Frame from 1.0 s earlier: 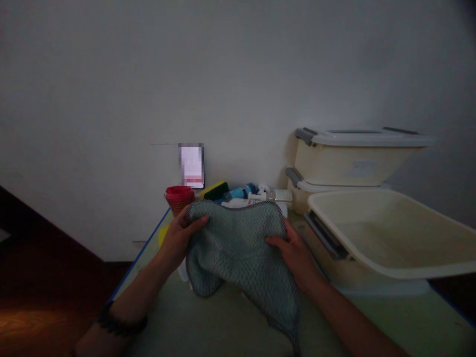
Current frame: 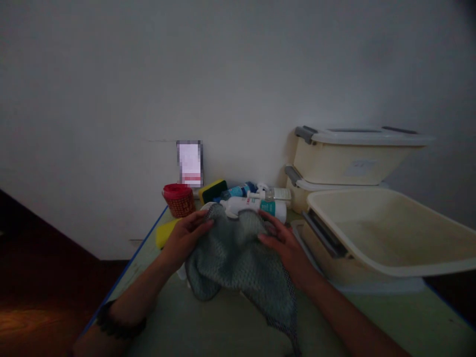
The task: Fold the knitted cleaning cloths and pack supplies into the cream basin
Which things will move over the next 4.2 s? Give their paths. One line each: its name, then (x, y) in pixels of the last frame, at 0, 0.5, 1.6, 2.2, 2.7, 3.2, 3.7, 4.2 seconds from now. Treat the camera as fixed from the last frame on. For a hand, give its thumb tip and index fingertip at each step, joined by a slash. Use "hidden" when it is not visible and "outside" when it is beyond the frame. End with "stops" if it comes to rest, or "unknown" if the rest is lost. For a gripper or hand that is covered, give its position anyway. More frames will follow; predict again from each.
green knitted cloth: (239, 258) (239, 277) (238, 263) (243, 251) (253, 241) (243, 235) (240, 234) (226, 234)
left hand: (215, 221)/(214, 213) (226, 241)/(231, 239) (201, 210)/(206, 211) (225, 229)/(219, 218) (230, 242)/(225, 209) (226, 237)/(215, 208) (207, 216)/(201, 201) (191, 213)/(184, 217)
right hand: (262, 234)/(260, 213) (250, 260)/(244, 229) (256, 251)/(252, 231) (276, 218)/(266, 212) (291, 210)/(275, 210) (270, 229)/(267, 222) (271, 220)/(267, 221) (270, 248)/(262, 251)

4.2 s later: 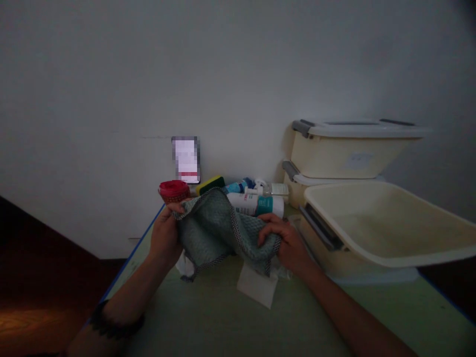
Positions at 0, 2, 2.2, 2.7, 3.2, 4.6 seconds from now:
green knitted cloth: (223, 230) (236, 236) (230, 215) (239, 232) (233, 225) (236, 237)
left hand: (188, 210)/(180, 213) (195, 205)/(201, 207) (179, 197)/(190, 190) (204, 216)/(207, 207) (194, 210)/(199, 202) (216, 225)/(198, 231)
right hand: (268, 242)/(260, 246) (272, 214)/(267, 216) (271, 218)/(271, 217) (272, 214)/(266, 215) (272, 209)/(261, 210) (269, 224)/(257, 222)

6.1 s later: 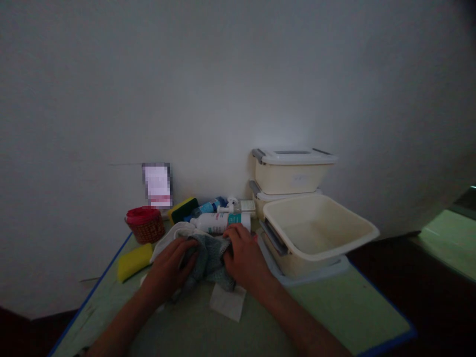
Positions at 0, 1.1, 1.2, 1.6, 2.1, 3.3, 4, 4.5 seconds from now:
green knitted cloth: (207, 260) (223, 267) (218, 270) (200, 280) stops
green knitted cloth with pale underside: hidden (297, 246) (297, 247) (281, 197) (196, 238) (196, 249) (189, 256) (204, 258)
left hand: (199, 257)/(201, 246) (238, 253)/(241, 249) unknown
right hand: (229, 247)/(221, 239) (287, 244)/(298, 247) (289, 243)/(293, 244) (280, 189)/(287, 191) (209, 228)/(209, 220) (210, 248)/(204, 241) (195, 268)/(185, 253) (221, 243)/(214, 242)

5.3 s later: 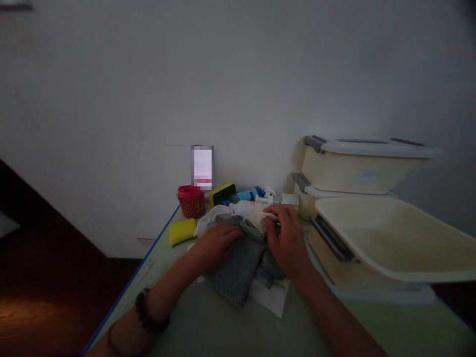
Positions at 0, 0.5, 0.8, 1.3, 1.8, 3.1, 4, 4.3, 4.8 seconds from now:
green knitted cloth with pale underside: (239, 258) (240, 254) (242, 248) (242, 223) (206, 224) (197, 263) stops
pink knitted cloth: hidden hidden hidden hidden (269, 205) (245, 184) (245, 197) (238, 214) (257, 222)
left hand: (228, 245)/(246, 240) (231, 230)/(234, 229) (227, 225)/(221, 226) (240, 192)/(236, 199) (238, 183)/(236, 191) (224, 174)/(222, 174) (224, 167)/(217, 146) (251, 189)/(237, 167) (245, 213)/(247, 177)
right hand: (270, 218)/(264, 213) (261, 223)/(265, 202) (270, 230)/(268, 239) (273, 226)/(270, 227) (295, 186)/(288, 192) (272, 180)/(268, 182) (272, 193)/(272, 183) (254, 199)/(257, 187) (272, 190)/(288, 197)

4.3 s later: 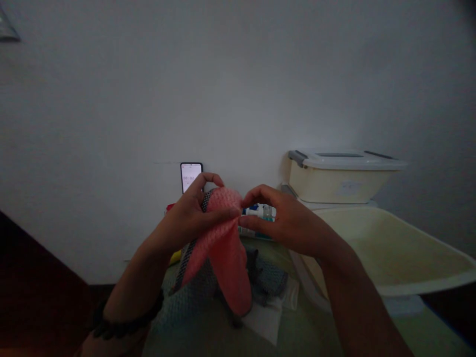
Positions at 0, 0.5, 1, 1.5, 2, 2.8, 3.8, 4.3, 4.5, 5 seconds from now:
pink knitted cloth: (222, 243) (241, 250) (235, 243) (235, 253) (229, 238) (257, 200) (253, 231) (238, 220) (235, 216) (235, 212)
left hand: (236, 212)/(223, 189) (232, 237)/(234, 197) (211, 198)/(205, 201) (229, 234)/(228, 227) (232, 205)/(230, 206) (194, 187)/(194, 174) (207, 208)/(213, 189) (199, 202)/(197, 181) (198, 192)/(195, 176) (198, 182)/(196, 187)
right hand: (240, 222)/(243, 208) (257, 212)/(272, 219) (268, 208)/(269, 212) (251, 215)/(252, 216) (258, 230)/(259, 225) (309, 167)/(310, 151) (315, 178)/(305, 161) (291, 198)/(285, 161) (291, 196)/(282, 177) (288, 211)/(286, 213)

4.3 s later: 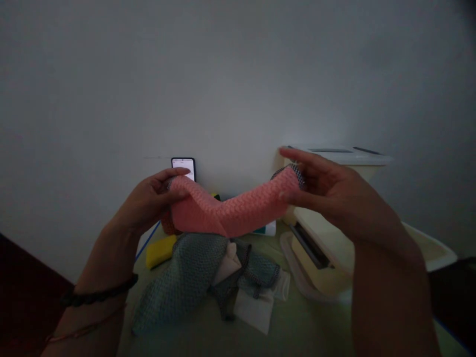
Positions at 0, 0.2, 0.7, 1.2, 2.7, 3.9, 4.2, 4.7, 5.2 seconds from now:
pink knitted cloth: (231, 213) (228, 210) (227, 206) (233, 241) (249, 231) (245, 231) (245, 235) (245, 243) (244, 248)
left hand: (191, 195)/(189, 175) (189, 186)/(186, 169) (189, 176)/(187, 181) (231, 207)/(232, 205) (224, 204)/(218, 200) (220, 202)/(221, 183) (222, 206)/(224, 201) (218, 212)/(223, 211) (229, 221)/(230, 214)
right hand: (283, 190)/(278, 153) (283, 189)/(275, 170) (280, 204)/(279, 207) (244, 210)/(247, 216) (267, 196)/(268, 202) (272, 190)/(271, 188) (273, 197)/(261, 186) (258, 220)/(248, 209) (248, 218)/(249, 212)

